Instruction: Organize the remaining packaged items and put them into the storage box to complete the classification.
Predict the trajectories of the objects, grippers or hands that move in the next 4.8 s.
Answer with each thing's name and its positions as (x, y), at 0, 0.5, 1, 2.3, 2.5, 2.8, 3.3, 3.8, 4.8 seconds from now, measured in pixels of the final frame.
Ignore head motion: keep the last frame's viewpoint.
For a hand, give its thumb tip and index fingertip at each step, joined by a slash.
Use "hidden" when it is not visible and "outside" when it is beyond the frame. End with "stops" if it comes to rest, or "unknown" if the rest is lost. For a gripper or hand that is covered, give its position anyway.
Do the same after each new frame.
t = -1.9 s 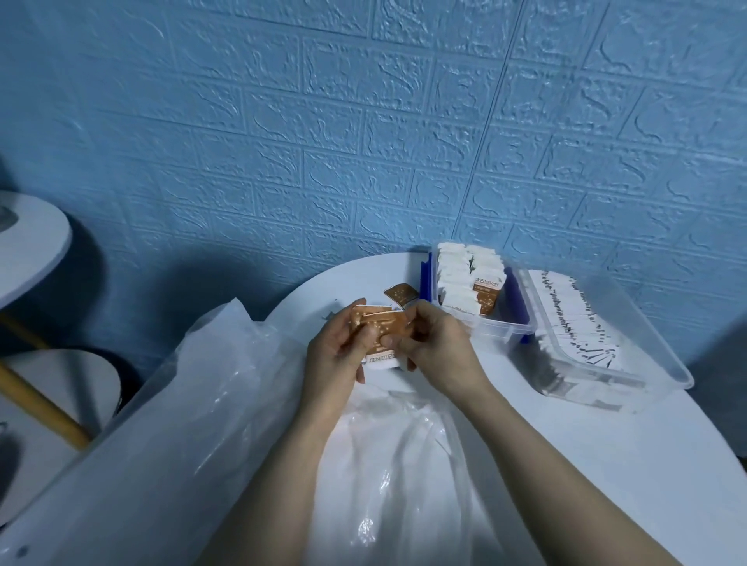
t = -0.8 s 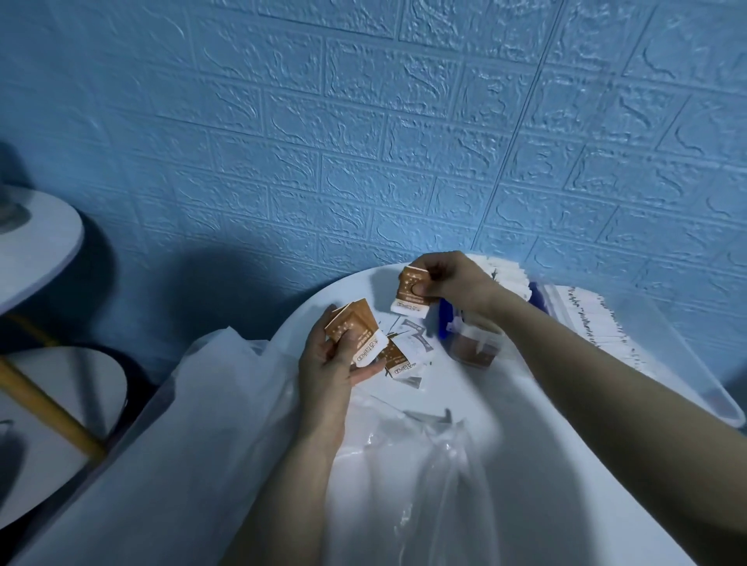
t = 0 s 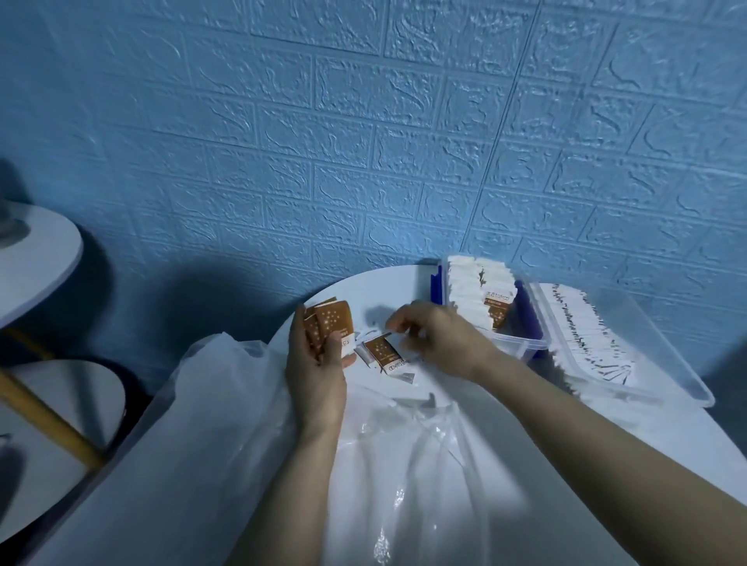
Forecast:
stack of brown and white packets: (328, 329) (331, 329) (401, 343) (513, 378) (524, 325) (514, 295) (503, 312) stops
brown and white packet: (382, 351) (386, 349) (430, 336) hidden hidden hidden hidden hidden hidden
bunch of white packets: (391, 357) (391, 357) (391, 357) (391, 357) (391, 357) (391, 357) (391, 357) (391, 357) (411, 343)
left hand: (333, 336)/(309, 306) (335, 337)/(313, 308) (409, 355)/(393, 302) (514, 396)/(515, 367) (523, 334)/(522, 315) (518, 293)/(508, 273) (504, 307)/(512, 273) (494, 287)/(490, 260) (375, 353)/(354, 323)
right hand: (405, 339)/(388, 326) (387, 354)/(369, 333) (414, 348)/(424, 306) (510, 401)/(525, 396) (538, 366)/(543, 333) (524, 387)/(527, 337) (531, 379)/(522, 341) (533, 379)/(524, 340) (391, 369)/(395, 341)

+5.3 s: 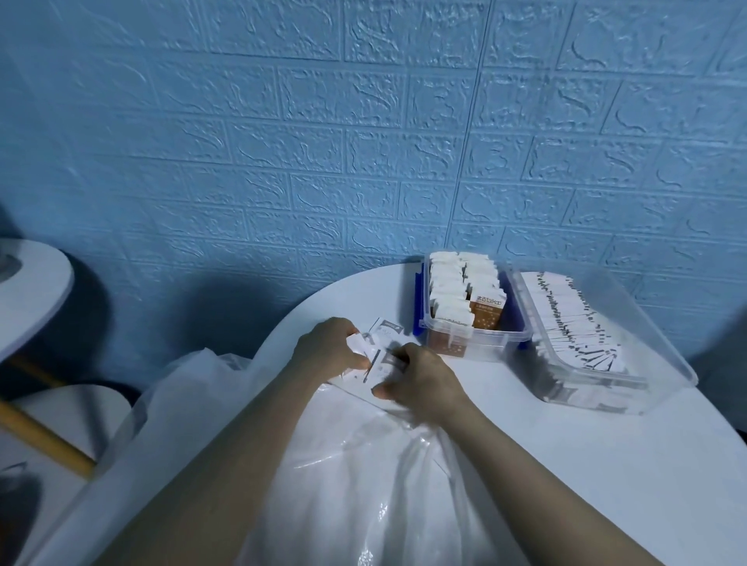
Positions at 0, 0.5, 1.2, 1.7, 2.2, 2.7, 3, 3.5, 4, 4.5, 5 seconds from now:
bunch of white packets: (377, 354) (398, 345) (402, 347) (405, 356) (502, 405) (648, 500) (650, 504) (630, 481) (631, 480) (646, 477) (581, 408)
left hand: (367, 361)/(353, 330) (391, 328)/(374, 300) (404, 341)/(394, 304) (394, 339)/(388, 314) (450, 376)/(447, 339) (553, 454)/(561, 420) (543, 464)/(531, 416) (537, 460)/(539, 412) (540, 452)/(535, 406) (557, 452)/(552, 424) (558, 439)/(555, 404)
right hand: (379, 388)/(395, 376) (409, 377)/(422, 379) (406, 378)/(411, 372) (410, 385)/(419, 381) (485, 387)/(486, 403) (564, 461)/(556, 454) (566, 465)/(566, 448) (557, 463)/(567, 436) (555, 461)/(555, 438) (566, 457)/(570, 444) (566, 447)/(579, 423)

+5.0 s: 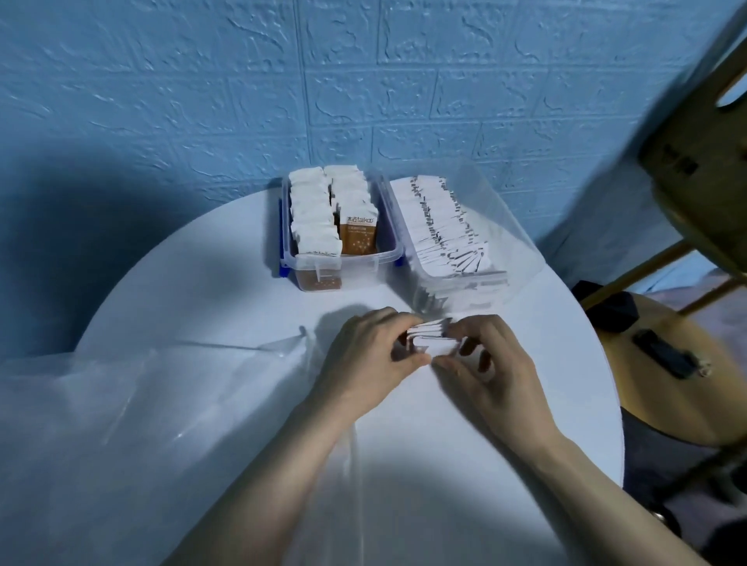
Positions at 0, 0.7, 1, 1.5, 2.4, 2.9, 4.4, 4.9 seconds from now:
bunch of white packets: (431, 337) (471, 353) (434, 309) (429, 242) (434, 226) (455, 206) (469, 250) (472, 253)
left hand: (434, 350)/(430, 317) (462, 355)/(446, 350) (440, 310)/(426, 304) (434, 244)/(420, 234) (441, 227)/(425, 222) (459, 203)/(444, 199) (458, 250)/(462, 236) (482, 260)/(461, 263)
right hand: (440, 356)/(449, 332) (500, 353)/(512, 350) (531, 237)/(544, 233) (491, 259)/(498, 250) (482, 269)/(498, 282) (464, 263)/(463, 255) (480, 281)/(474, 269) (486, 284)/(484, 265)

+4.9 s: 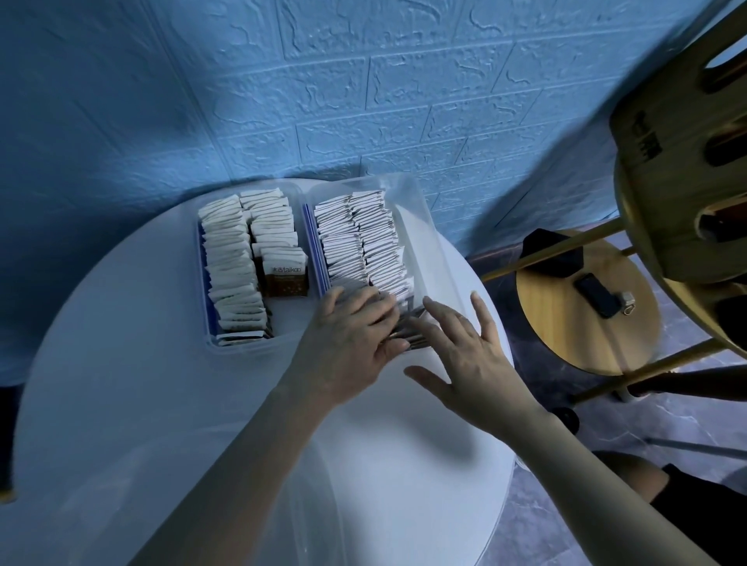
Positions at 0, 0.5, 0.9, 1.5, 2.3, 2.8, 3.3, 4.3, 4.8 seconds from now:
bunch of white packets: (400, 315) (424, 316) (425, 316) (422, 312) (397, 313) stops
left hand: (405, 336)/(392, 315) (432, 291)/(437, 287) (435, 301)/(431, 301) (426, 303)/(446, 306) (376, 312)/(384, 299) (392, 364)/(391, 325) (377, 368)/(359, 318) (384, 371)/(380, 321) (389, 369)/(378, 317)
right hand: (407, 362)/(413, 321) (415, 381)/(410, 344) (420, 386)/(415, 342) (419, 390)/(413, 344) (428, 361)/(420, 330) (425, 319)/(409, 286) (443, 343)/(413, 337) (436, 338)/(420, 328) (419, 335)/(399, 286)

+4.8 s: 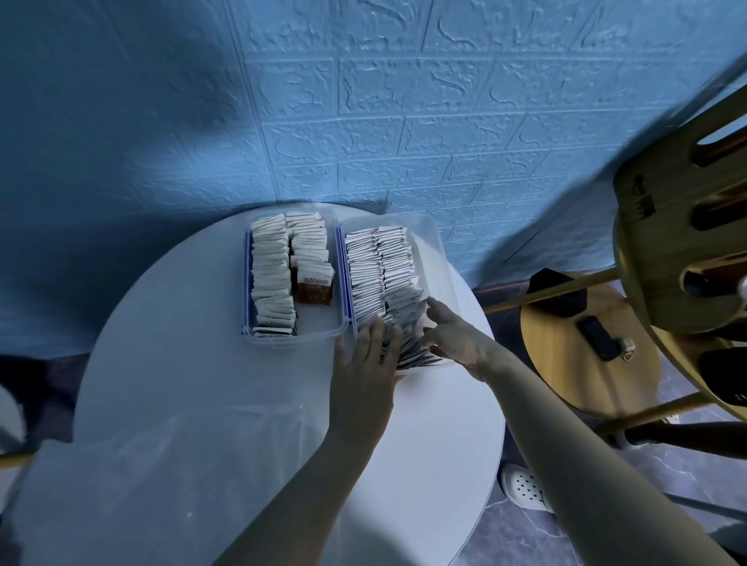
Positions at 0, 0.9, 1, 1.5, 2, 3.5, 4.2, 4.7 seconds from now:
large translucent plastic bag: (175, 484) (175, 484) (175, 484) (175, 484) (175, 484) (299, 530) outside (497, 536)
clear plastic box of white packets: (393, 292) (393, 292) (393, 292) (395, 293) (386, 260) stops
left hand: (393, 376)/(389, 329) (396, 370)/(377, 319) (393, 377)/(394, 345) (392, 374)/(383, 325) (349, 359)/(324, 331) (274, 512)/(277, 463) outside (506, 562)/(502, 514)
right hand: (422, 348)/(410, 305) (430, 332)/(429, 294) (428, 344)/(422, 312) (430, 381)/(425, 352) (425, 331)/(417, 327) outside/(322, 470) outside (502, 565)/(509, 543)

